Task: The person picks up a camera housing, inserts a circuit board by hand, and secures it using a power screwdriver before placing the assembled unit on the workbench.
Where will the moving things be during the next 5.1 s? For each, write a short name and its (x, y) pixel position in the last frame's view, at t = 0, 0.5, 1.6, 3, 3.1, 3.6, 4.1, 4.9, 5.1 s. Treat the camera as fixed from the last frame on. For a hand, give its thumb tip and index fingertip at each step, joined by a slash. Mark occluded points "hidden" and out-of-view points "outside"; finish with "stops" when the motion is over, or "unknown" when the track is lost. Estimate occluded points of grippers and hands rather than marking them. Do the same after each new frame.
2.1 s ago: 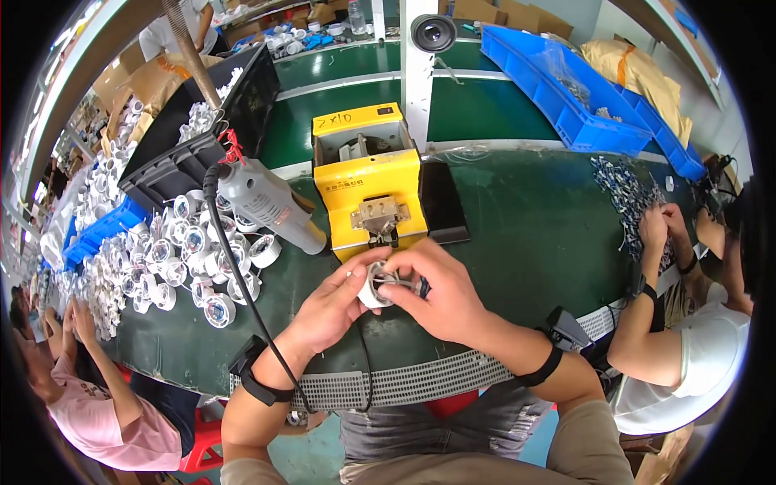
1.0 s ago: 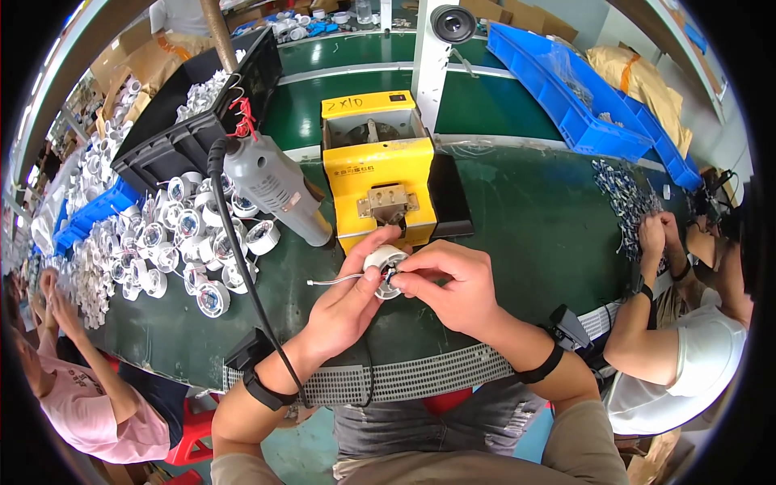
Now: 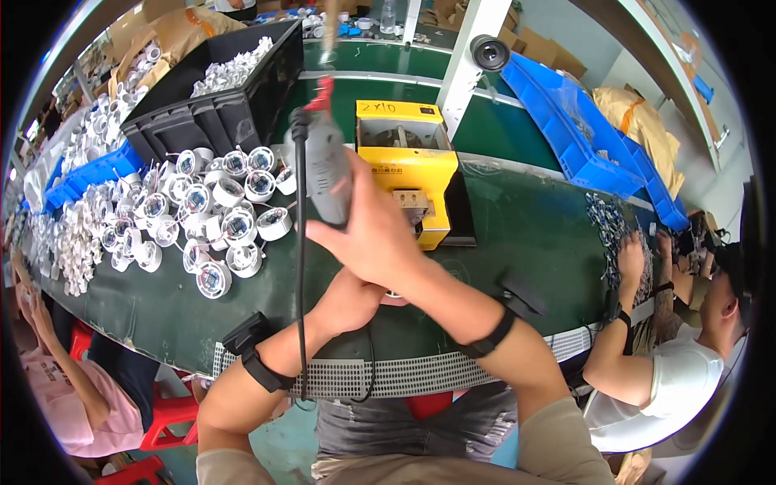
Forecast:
gray power screwdriver: (327, 170) (496, 133) (491, 193) (421, 187) (418, 184) (370, 184) stops
white round camera housing: (393, 293) (394, 275) (391, 275) hidden hidden hidden hidden hidden hidden
white round camera housing: hidden hidden hidden (587, 213) (587, 213) (557, 234) (414, 283) stops
left hand: (396, 276)/(408, 260) (392, 270)/(401, 255) (388, 267)/(399, 257) (270, 217)/(249, 169) (262, 219)/(242, 172) (365, 286)/(351, 284) (400, 284)/(409, 264) (384, 260)/(409, 256) (392, 272)/(410, 256)
right hand: (314, 223)/(346, 151) (459, 145)/(471, 118) (455, 206)/(462, 173) (396, 230)/(422, 190) (392, 228)/(417, 188) (546, 233)/(564, 216) (406, 306)/(408, 254) (416, 289)/(422, 296) (419, 284)/(423, 294)

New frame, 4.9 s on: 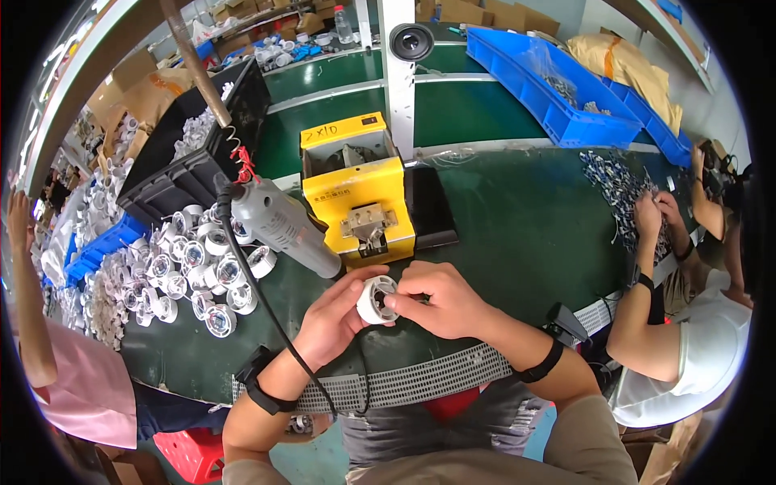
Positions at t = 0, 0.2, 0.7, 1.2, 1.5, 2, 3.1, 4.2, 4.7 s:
gray power screwdriver: (281, 226) (281, 226) (281, 226) (281, 226) (281, 226) (281, 226) (262, 205) (380, 168) (372, 214)
white round camera housing: (378, 299) (383, 300) (380, 288) (372, 282) (370, 287) (376, 294) (392, 317) (368, 288) (368, 290)
small blue wired circuit board: hidden hidden hidden (413, 262) (403, 286) (387, 294) hidden (360, 291) (361, 293)
left hand: (355, 279)/(384, 269) (365, 289)/(386, 268) (366, 296)/(376, 268) (351, 289)/(363, 269) (357, 300)/(355, 255) (369, 310)/(376, 256) (397, 295)/(403, 278) (372, 281)/(378, 267) (370, 283)/(378, 269)
right hand: (393, 301)/(403, 305) (394, 296)/(404, 304) (416, 274)/(413, 252) (410, 281)/(409, 255) (406, 299)/(396, 275) (395, 303)/(394, 285) (301, 245)/(315, 184) (379, 182)/(386, 155) (369, 232)/(376, 197)

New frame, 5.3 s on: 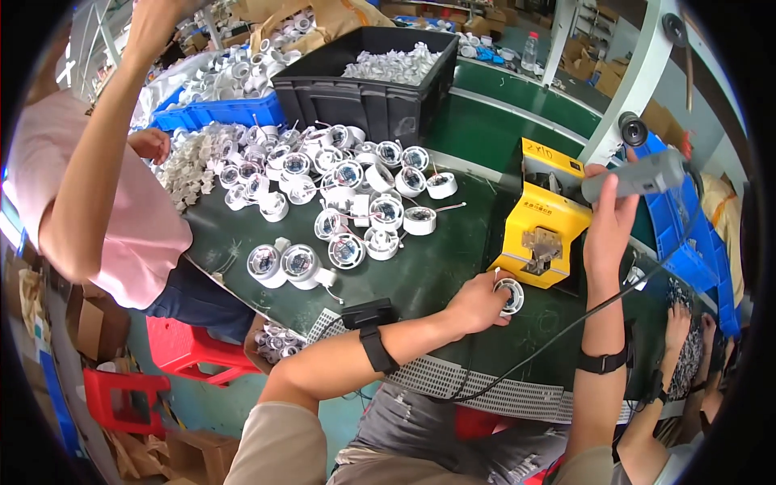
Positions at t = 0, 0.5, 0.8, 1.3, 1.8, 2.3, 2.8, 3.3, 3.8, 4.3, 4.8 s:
gray power screwdriver: (637, 178) (642, 230) (637, 220) (630, 216) (626, 244) (611, 249) (591, 252) (586, 254) (559, 245) (556, 247) (532, 217)
bunch of white assembled cameras: (302, 266) (302, 266) (302, 266) (302, 266) (302, 266) (302, 266) (302, 266) (302, 266) (310, 268) (343, 313) (365, 321)
bunch of white assembled cameras: (267, 264) (267, 264) (267, 264) (267, 264) (267, 264) (267, 264) (267, 264) (267, 264) (277, 237) (309, 274) (321, 285)
left hand: (509, 291)/(514, 283) (501, 291)/(505, 283) (501, 292)/(506, 284) (500, 295)/(506, 284) (500, 293)/(507, 283) (505, 294)/(510, 285) (509, 289)/(512, 283) (410, 194)/(402, 144) (292, 251)/(272, 222) (323, 293)/(311, 253) (338, 297)/(316, 268)
right hand: (623, 175)/(633, 154) (619, 231)/(609, 201) (612, 221)/(602, 196) (606, 217)/(596, 194) (597, 253)/(585, 224) (577, 262)/(564, 234) (555, 272)/(547, 239) (560, 265)/(555, 237) (528, 260)/(529, 235) (524, 261)/(526, 237) (525, 281)/(576, 260)

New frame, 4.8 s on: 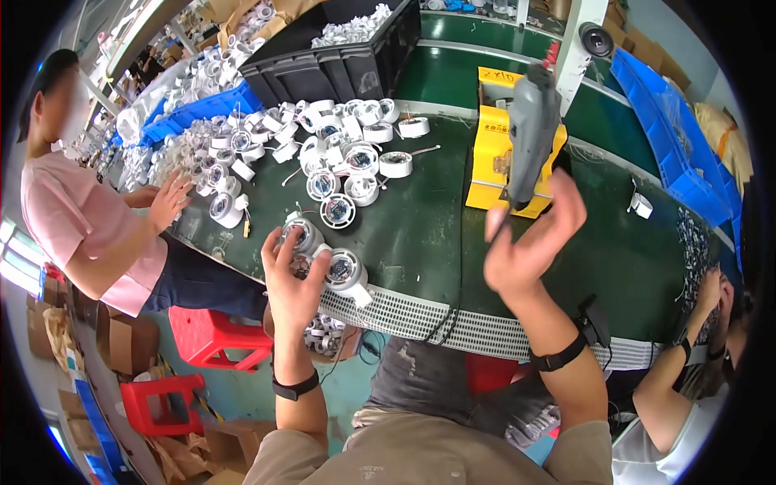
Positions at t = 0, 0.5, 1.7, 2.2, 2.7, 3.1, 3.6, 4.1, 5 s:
bunch of white assembled cameras: (344, 272) (302, 275) (364, 258) (424, 265) (617, 238) (630, 152) (593, 79) (573, 70) (583, 54)
bunch of white assembled cameras: (301, 244) (290, 237) (269, 222) (298, 189) (283, 200) (377, 158) (368, 169) (392, 169) (530, 193)
left hand: (324, 255)/(300, 231) (263, 249)/(278, 230) (246, 226)/(243, 204) (295, 199)/(283, 172) (256, 195)/(259, 180) (333, 140)/(353, 134) (356, 137)/(374, 133) (339, 139)/(355, 123) (308, 179)/(318, 137)
right hand: (497, 209)/(547, 178) (318, 301)/(293, 238) (372, 282)/(363, 247) (426, 289)/(427, 255) (642, 220)/(623, 202) (644, 142)/(633, 131) (606, 71)/(607, 82) (580, 78)/(587, 81) (618, 44)/(623, 44)

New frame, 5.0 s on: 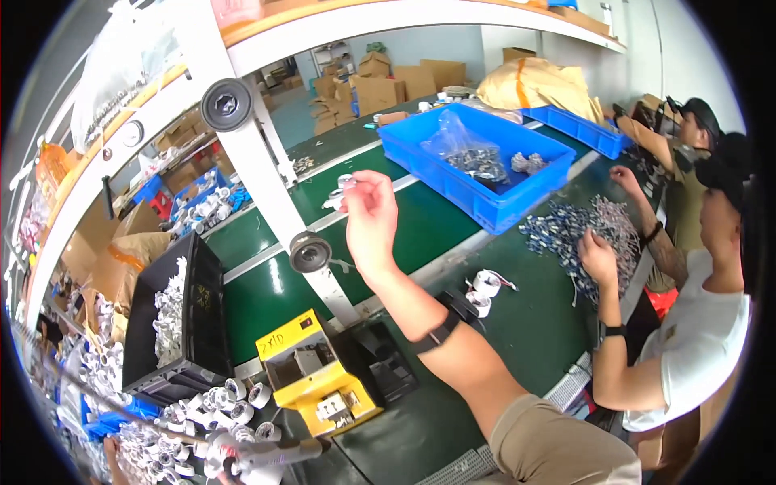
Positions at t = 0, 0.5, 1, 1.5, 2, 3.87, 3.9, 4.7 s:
white round camera housing: (478, 303) (478, 303) (478, 303) (478, 303) (478, 303) (371, 455) (369, 453) (385, 434)
small blue wired circuit board: hidden hidden hidden hidden hidden (409, 450) (408, 453) (398, 439)
bunch of white assembled cameras: (322, 475) outside (426, 275) (361, 183) stops
left hand: outside/(209, 466) outside/(352, 473) outside outside outside/(316, 477) (364, 464)/(368, 444) (348, 455)/(366, 441) (354, 433)/(378, 423)
right hand: (345, 194)/(350, 186) outside/(396, 438) (442, 256)/(430, 256) (366, 177)/(367, 184) (433, 273)/(442, 247) (386, 450)/(382, 449) (386, 449)/(382, 449) (382, 446)/(381, 437)

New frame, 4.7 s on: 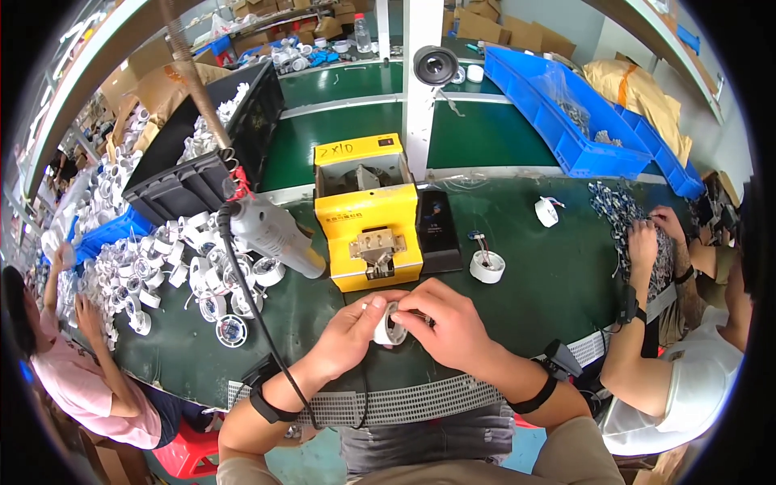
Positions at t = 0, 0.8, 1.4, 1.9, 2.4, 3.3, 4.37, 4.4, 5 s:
gray power screwdriver: (274, 234) (274, 234) (274, 234) (274, 239) (429, 170) (404, 186) (425, 216) (423, 218) (391, 247)
white round camera housing: (389, 324) (383, 307) (398, 310) stops
small blue wired circuit board: (423, 319) (395, 318) (397, 315) (390, 314) (385, 312) stops
left hand: (377, 293)/(401, 297) (368, 298)/(387, 270) (394, 322)/(389, 268) (380, 322)/(389, 292) (384, 307)/(389, 292) stops
right hand: (400, 323)/(406, 310) (406, 321)/(399, 305) (403, 314)/(410, 287) (288, 279)/(304, 210) (411, 179)/(407, 161) (382, 193)/(393, 180) (403, 218)/(409, 204) (404, 221)/(409, 207) (370, 271)/(386, 243)

